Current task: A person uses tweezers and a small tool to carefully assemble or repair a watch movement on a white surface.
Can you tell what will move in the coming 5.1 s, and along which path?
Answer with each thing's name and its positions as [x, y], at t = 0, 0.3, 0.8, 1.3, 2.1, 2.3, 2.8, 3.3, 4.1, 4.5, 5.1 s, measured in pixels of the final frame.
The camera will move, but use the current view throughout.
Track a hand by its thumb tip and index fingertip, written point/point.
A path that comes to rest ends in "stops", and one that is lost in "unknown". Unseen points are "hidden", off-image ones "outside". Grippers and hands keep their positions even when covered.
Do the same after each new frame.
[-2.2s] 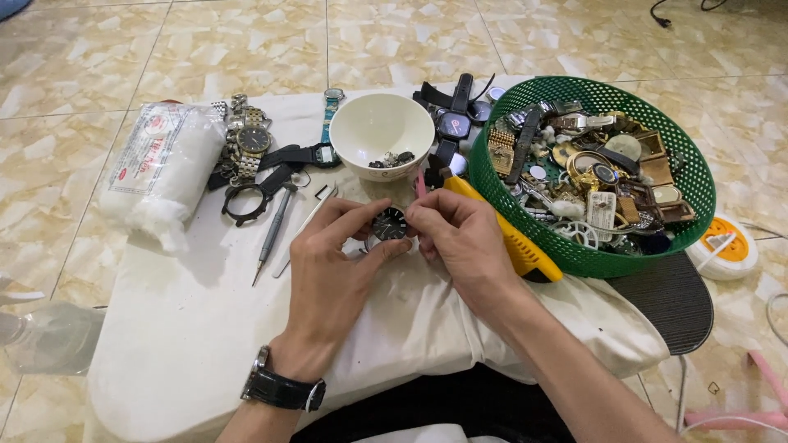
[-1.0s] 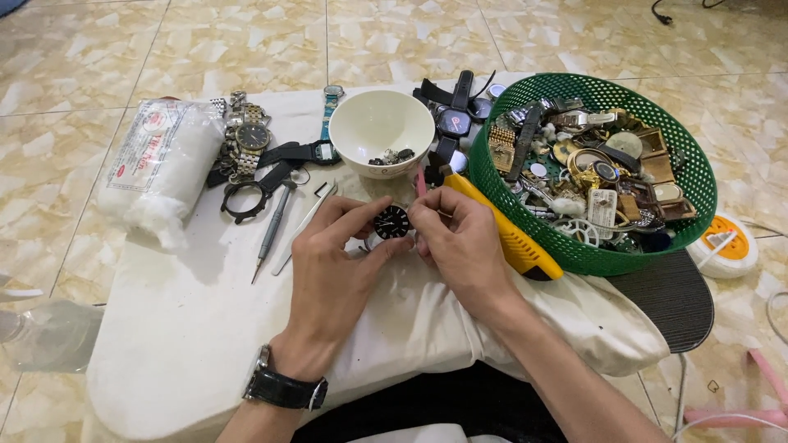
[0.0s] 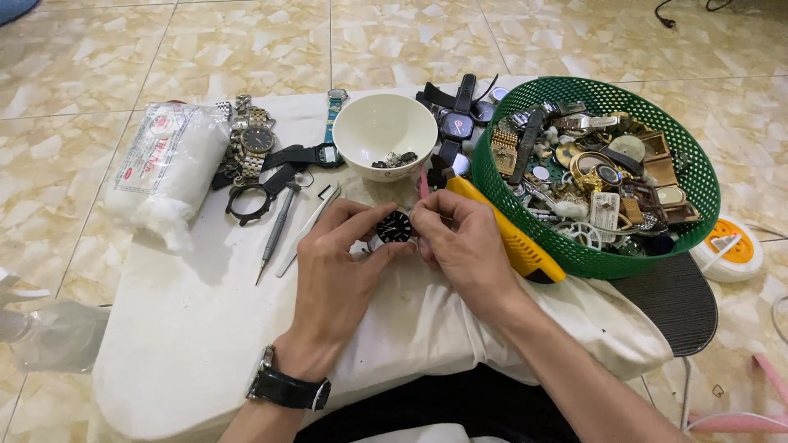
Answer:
watch movement with black dial: [394, 228] [394, 228] [394, 228] [392, 226] [362, 209] [353, 206] [360, 208] [368, 212] [384, 221] stops
pink tweezers: [424, 187] [424, 187] [424, 187] [424, 187] [424, 187] [424, 187] [424, 187] [440, 200] [399, 200] stops
left hand: [415, 243]/[396, 205] [416, 243]/[396, 206] [418, 244]/[396, 208] [416, 243]/[393, 205] [390, 220]/[356, 189] [379, 217]/[346, 190] [388, 219]/[355, 195] [397, 223]/[361, 192] [413, 237]/[380, 205] stops
right hand: [415, 218]/[409, 228] [415, 216]/[410, 229] [414, 221]/[411, 227] [415, 215]/[408, 225] [401, 240]/[397, 226] [408, 241]/[402, 221] [410, 228]/[412, 209] [446, 236]/[451, 193] [410, 212]/[405, 205] stops

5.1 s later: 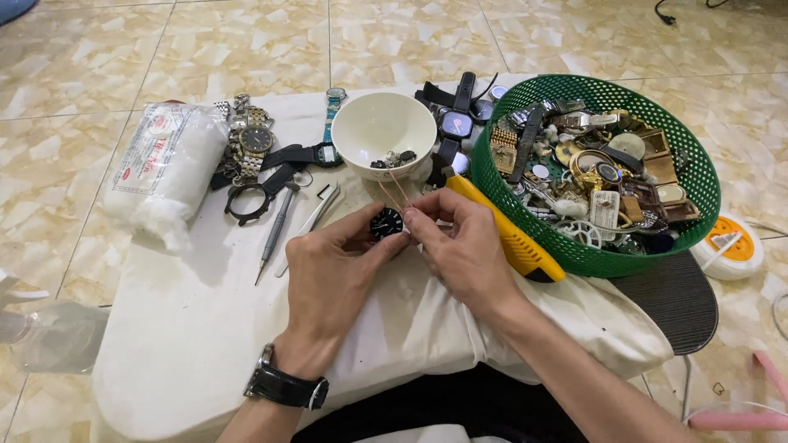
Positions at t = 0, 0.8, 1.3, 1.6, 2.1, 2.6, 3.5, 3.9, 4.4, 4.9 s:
pink tweezers: [398, 199] [397, 199] [408, 195] [420, 201] stops
right hand: [411, 215]/[407, 211] [410, 220]/[404, 215] [421, 210]/[413, 208] [413, 217]/[416, 204] [401, 216]/[399, 219] [404, 217]/[402, 228] [406, 225]/[407, 241] stops

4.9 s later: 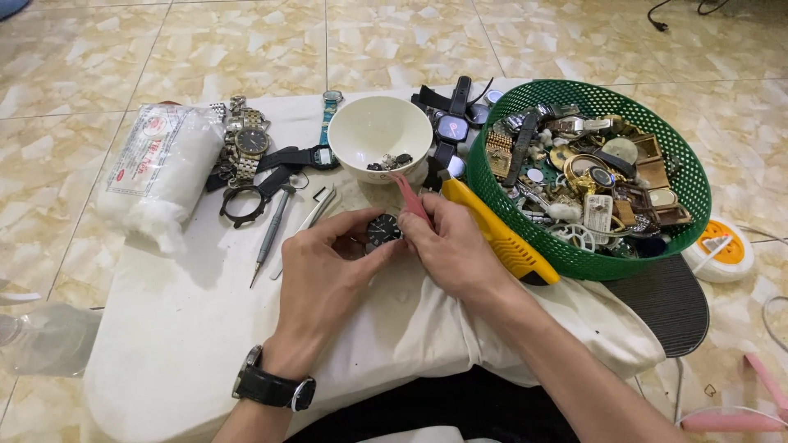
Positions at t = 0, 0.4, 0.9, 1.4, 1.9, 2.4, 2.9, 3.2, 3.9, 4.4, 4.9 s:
watch movement with black dial: [383, 230] [384, 230] [383, 231] [384, 231] [383, 231] [376, 212] [364, 202] [376, 205] [383, 206] stops
pink tweezers: [412, 202] [414, 201] [412, 200] [412, 200] [413, 201] [423, 188] [407, 213] [404, 210] stops
left hand: [404, 243]/[380, 211] [403, 243]/[378, 213] [403, 244]/[375, 216] [402, 245]/[376, 216] [404, 245]/[376, 215] [398, 223]/[378, 184] [361, 217]/[374, 188] [373, 223]/[381, 185] [383, 227]/[387, 190] [387, 229]/[392, 196] [388, 229]/[392, 198]
right hand: [404, 221]/[402, 239] [403, 216]/[405, 238] [400, 218]/[401, 240] [400, 218]/[399, 239] [400, 218]/[401, 237] [424, 199]/[406, 208] [400, 225]/[394, 222] [401, 223]/[396, 222] [405, 224]/[398, 226] stops

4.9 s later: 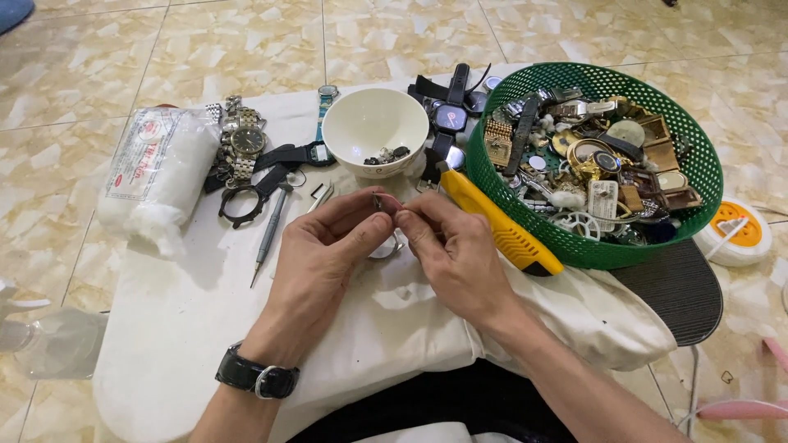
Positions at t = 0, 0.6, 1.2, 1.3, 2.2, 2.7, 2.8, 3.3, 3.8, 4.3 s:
watch movement with black dial: [378, 204] [369, 220] [377, 223] [376, 223] [376, 224] [378, 223] [378, 223] [370, 209] [375, 204] [375, 203]
pink tweezers: [395, 204] [423, 198] [416, 198] [415, 197] [411, 200] [413, 200] [413, 200] [410, 193] [393, 202] [391, 203]
left hand: [381, 226]/[385, 195] [389, 239]/[376, 204] [403, 240]/[375, 198] [402, 238]/[374, 198] [402, 237]/[373, 196] [405, 239]/[374, 196] [406, 238]/[374, 197] [394, 225]/[368, 190] [388, 218]/[380, 198] [385, 217]/[378, 200]
right hand: [402, 220]/[394, 229] [403, 210]/[396, 208] [394, 210]/[396, 227] [396, 210]/[397, 226] [397, 216]/[398, 231] [399, 212]/[405, 237] [400, 212]/[403, 236] [404, 202]/[397, 214] [387, 213]/[382, 224] [385, 213]/[384, 230]

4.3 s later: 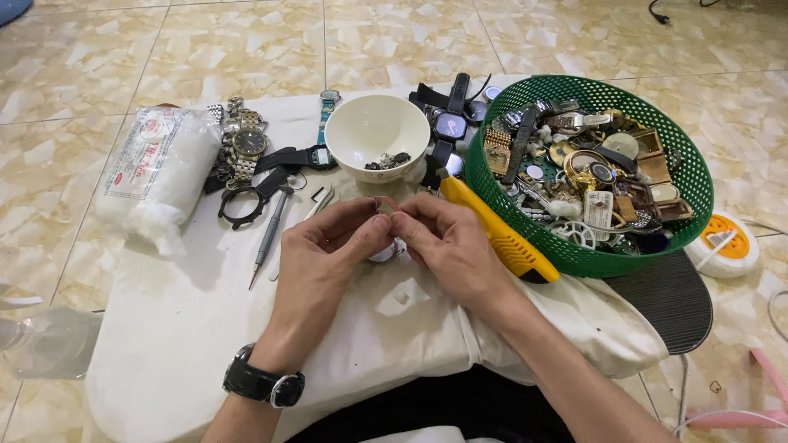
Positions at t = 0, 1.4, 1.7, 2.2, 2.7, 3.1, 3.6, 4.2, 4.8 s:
watch movement with black dial: [377, 206] [376, 208] [376, 206] [376, 206] [379, 207] [380, 207] [351, 189] [354, 179] [360, 185]
pink tweezers: [393, 206] [392, 208] [393, 206] [392, 206] [395, 207] [404, 197] [431, 179] [417, 176] [423, 189]
white bowl of small parts: [377, 138] [377, 138] [377, 138] [377, 138] [377, 138] [377, 138] [377, 138] [385, 141] [392, 154]
left hand: [388, 220]/[379, 202] [388, 221]/[382, 203] [384, 219]/[378, 200] [388, 218]/[383, 200] [387, 219]/[384, 202] [386, 212]/[383, 198] [347, 190]/[344, 180] [365, 190]/[350, 169] [371, 194]/[355, 177]
right hand: [387, 215]/[386, 232] [394, 221]/[388, 233] [391, 219]/[387, 233] [389, 217]/[387, 233] [391, 220]/[390, 237] [398, 208]/[391, 218] [410, 185]/[413, 173] [402, 192]/[392, 192] [416, 194]/[413, 196]

